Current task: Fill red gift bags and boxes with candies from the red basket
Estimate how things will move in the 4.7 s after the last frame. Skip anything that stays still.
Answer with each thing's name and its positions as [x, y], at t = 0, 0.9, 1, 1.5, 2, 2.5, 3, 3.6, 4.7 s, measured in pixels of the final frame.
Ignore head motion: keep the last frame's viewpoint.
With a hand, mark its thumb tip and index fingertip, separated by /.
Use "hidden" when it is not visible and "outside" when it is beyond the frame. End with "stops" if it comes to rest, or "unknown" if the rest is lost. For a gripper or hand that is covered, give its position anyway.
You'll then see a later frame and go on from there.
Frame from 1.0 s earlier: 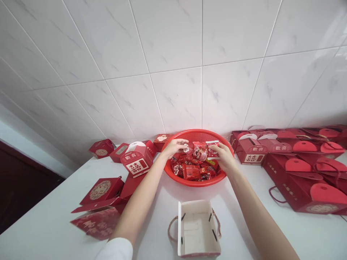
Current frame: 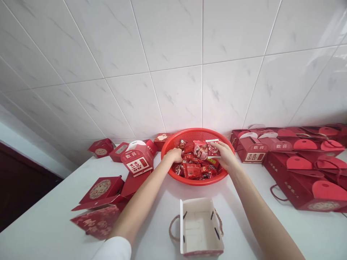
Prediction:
left hand: [178, 163]/[181, 159] [186, 170]/[188, 156] [187, 168]/[189, 156] [196, 152]/[197, 144] [186, 166]/[189, 163] [184, 168]/[189, 166] [194, 146]/[196, 144] [194, 141]/[194, 142] [190, 145]/[195, 143]

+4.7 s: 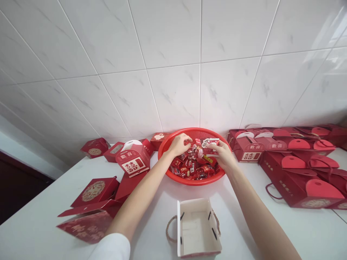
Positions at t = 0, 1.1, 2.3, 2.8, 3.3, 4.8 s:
left hand: [188, 144]/[192, 143] [191, 161]/[188, 163] [184, 171]/[193, 162] [183, 160]/[194, 161] [185, 173]/[191, 167] [193, 147]/[193, 147]

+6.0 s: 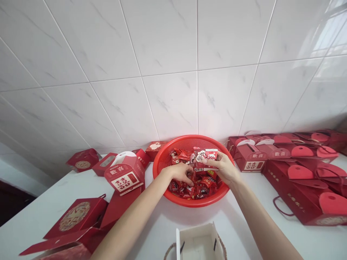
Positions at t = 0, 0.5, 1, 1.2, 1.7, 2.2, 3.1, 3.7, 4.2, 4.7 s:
red gift box with rope handles: [199, 244] [199, 244] [199, 244] [199, 244] [199, 244] [199, 244] [199, 244] [199, 244] outside [203, 247]
bunch of red and white candy packets: [205, 158] [206, 158] [206, 157] [206, 157] [207, 156] [207, 157] [211, 154] [232, 165] [209, 190] [200, 238]
red candy packet with yellow lettering: hidden hidden hidden hidden hidden hidden [185, 179] outside outside hidden
left hand: [193, 187]/[192, 179] [193, 180]/[193, 175] [199, 174]/[195, 163] [197, 164]/[193, 159] [186, 170]/[191, 173] [184, 201]/[192, 192] [198, 175]/[197, 166] outside/[211, 237] [185, 237]/[193, 236] [182, 232]/[191, 222]
right hand: [203, 160]/[203, 154] [204, 159]/[205, 154] [204, 159]/[204, 154] [204, 158]/[204, 154] [204, 158]/[205, 154] [203, 158]/[204, 154] [208, 157]/[209, 150] [231, 198]/[227, 170] [201, 230]/[195, 207] [190, 213]/[187, 204]

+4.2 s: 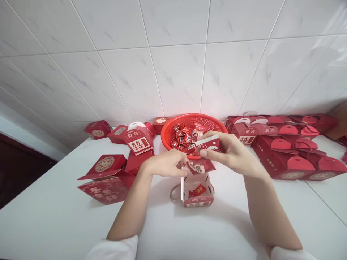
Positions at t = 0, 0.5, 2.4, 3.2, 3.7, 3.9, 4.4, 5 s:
red gift box with rope handles: [197, 191] [198, 185] [199, 185] [200, 186] [205, 188] [217, 176] [219, 183] [285, 154]
bunch of red and white candy packets: [206, 147] [197, 176] hidden hidden hidden hidden hidden hidden
left hand: [187, 174]/[192, 174] [185, 171]/[191, 168] [195, 186]/[193, 176] [195, 190]/[199, 178] [194, 178]/[200, 166] [205, 165]/[207, 153] [218, 177]/[221, 159] [207, 166]/[212, 162]
right hand: [200, 154]/[197, 147] [193, 152]/[190, 148] [252, 150]/[251, 146] unknown

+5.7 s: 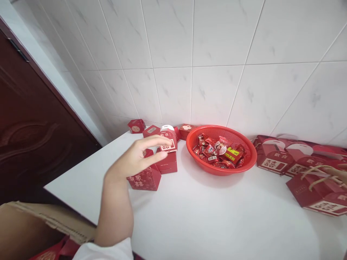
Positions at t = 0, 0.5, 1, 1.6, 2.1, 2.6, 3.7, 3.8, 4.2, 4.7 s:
red gift box with rounded white flaps: [168, 138] [168, 138] [170, 139] [233, 187] [219, 189] [209, 192] [199, 192] stops
left hand: [169, 155]/[172, 148] [159, 156]/[158, 151] [168, 138]/[171, 135] [212, 174]/[220, 185] [215, 178]/[208, 188] unknown

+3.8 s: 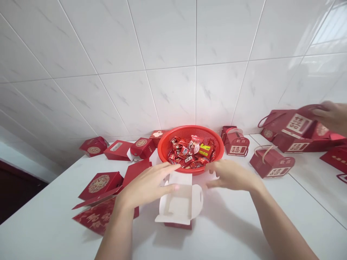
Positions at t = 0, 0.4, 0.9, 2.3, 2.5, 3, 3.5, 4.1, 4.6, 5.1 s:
left hand: [179, 185]/[182, 166] [190, 171]/[195, 161] [194, 170]/[197, 163] [193, 141]/[190, 142] [190, 137]/[186, 139] [194, 143]/[193, 137] [192, 141]/[192, 136] [195, 148]/[196, 141] [195, 145]/[195, 138] [192, 165]/[197, 159]
right hand: [201, 184]/[208, 178] [203, 170]/[193, 159] [200, 162]/[193, 158] [203, 139]/[204, 137] [201, 141]/[202, 137] [195, 142]/[197, 139] [200, 137]/[201, 137] [195, 146]/[196, 142] [197, 140]/[200, 141] [203, 136]/[209, 138]

